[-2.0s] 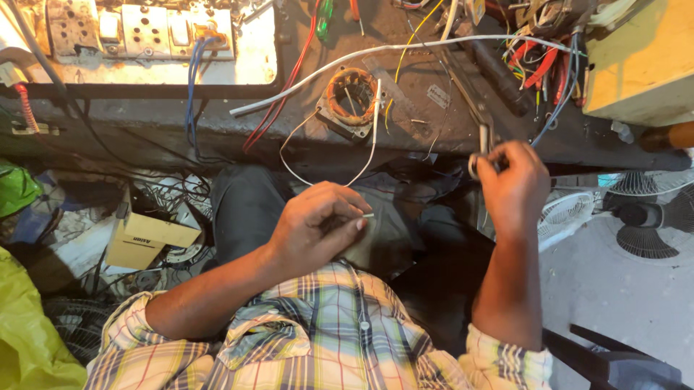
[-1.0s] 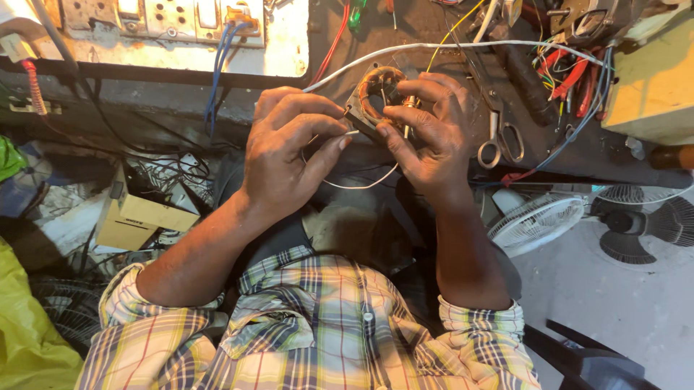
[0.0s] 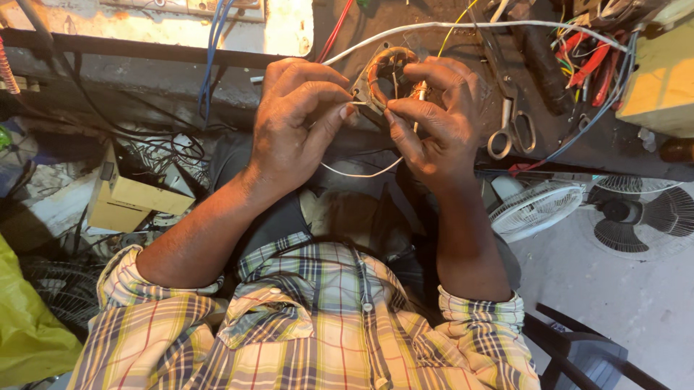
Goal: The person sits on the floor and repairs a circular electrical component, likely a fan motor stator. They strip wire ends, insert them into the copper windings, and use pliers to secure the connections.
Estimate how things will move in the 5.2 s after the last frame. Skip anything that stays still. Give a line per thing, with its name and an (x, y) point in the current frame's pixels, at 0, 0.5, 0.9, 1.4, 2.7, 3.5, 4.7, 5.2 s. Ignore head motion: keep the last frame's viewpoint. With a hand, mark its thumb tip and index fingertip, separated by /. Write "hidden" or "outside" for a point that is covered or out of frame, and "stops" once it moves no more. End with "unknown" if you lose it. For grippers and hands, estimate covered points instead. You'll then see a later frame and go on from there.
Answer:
short white insulation sleeve: (358, 104) (350, 106) (350, 106) (351, 108) (354, 110) (355, 111) (367, 94) (388, 124)
left hand: (349, 107)/(346, 100) (343, 111)/(336, 108) (345, 108)/(337, 106) (344, 112)/(338, 107) (349, 112)/(341, 106) (345, 116)/(342, 109) (357, 99)/(354, 93) (381, 129)/(379, 117)
right hand: (385, 117)/(391, 103) (387, 116)/(389, 103) (385, 118)/(386, 105) (383, 119)/(385, 105) (372, 117)/(374, 109) (370, 122)/(374, 112) (385, 111)/(386, 99) (385, 111)/(387, 98)

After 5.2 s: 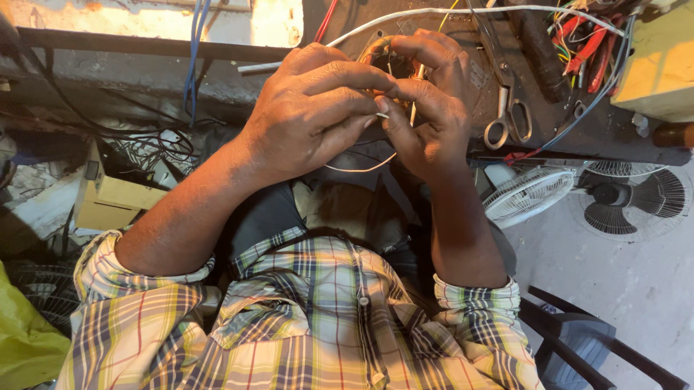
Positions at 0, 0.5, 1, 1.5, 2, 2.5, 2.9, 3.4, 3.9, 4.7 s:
short white insulation sleeve: (382, 115) (376, 102) (379, 111) (374, 101) (366, 98) stops
left hand: (375, 120)/(373, 107) (367, 108)/(361, 100) (365, 114)/(366, 105) (366, 105)/(360, 98) (356, 102)/(351, 94) (348, 97)/(346, 94) stops
right hand: (379, 101)/(380, 87) (373, 105)/(378, 92) (374, 106)/(378, 91) (366, 107)/(374, 93) (376, 105)/(378, 96) (381, 104)/(383, 99) (382, 102)/(383, 97) (381, 103)/(382, 99) (384, 102)/(384, 99) (387, 108)/(387, 101)

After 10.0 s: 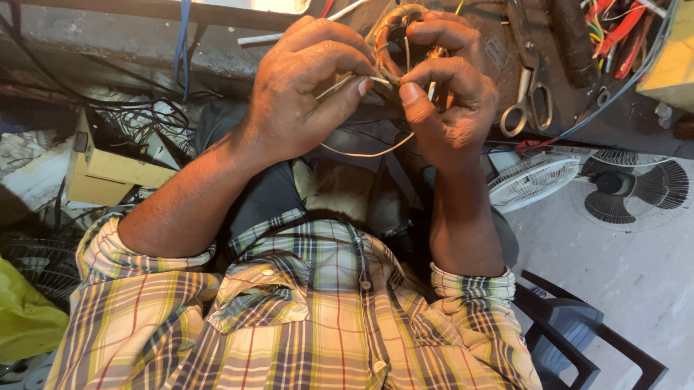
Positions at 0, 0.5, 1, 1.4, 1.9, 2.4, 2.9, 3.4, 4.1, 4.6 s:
short white insulation sleeve: (380, 80) (373, 84) (397, 208) (363, 268) (335, 265) (425, 159) (444, 108) (434, 124) (438, 123) (460, 124)
left hand: (367, 82)/(365, 70) (362, 85)/(360, 75) (384, 206)/(388, 199) (352, 266)/(357, 262) (328, 265)/(339, 261) (361, 160)/(364, 145) (378, 168)/(381, 164) (365, 147)/(378, 158) (377, 150)/(379, 161) (374, 169)/(369, 157)
right hand: (406, 88)/(406, 84) (412, 98)/(417, 82) (417, 223)/(432, 203) (365, 277)/(370, 265) (338, 271)/(340, 264) (429, 169)/(441, 160) (441, 111)/(456, 104) (431, 131)/(446, 120) (434, 132)/(449, 121) (446, 126)/(464, 109)

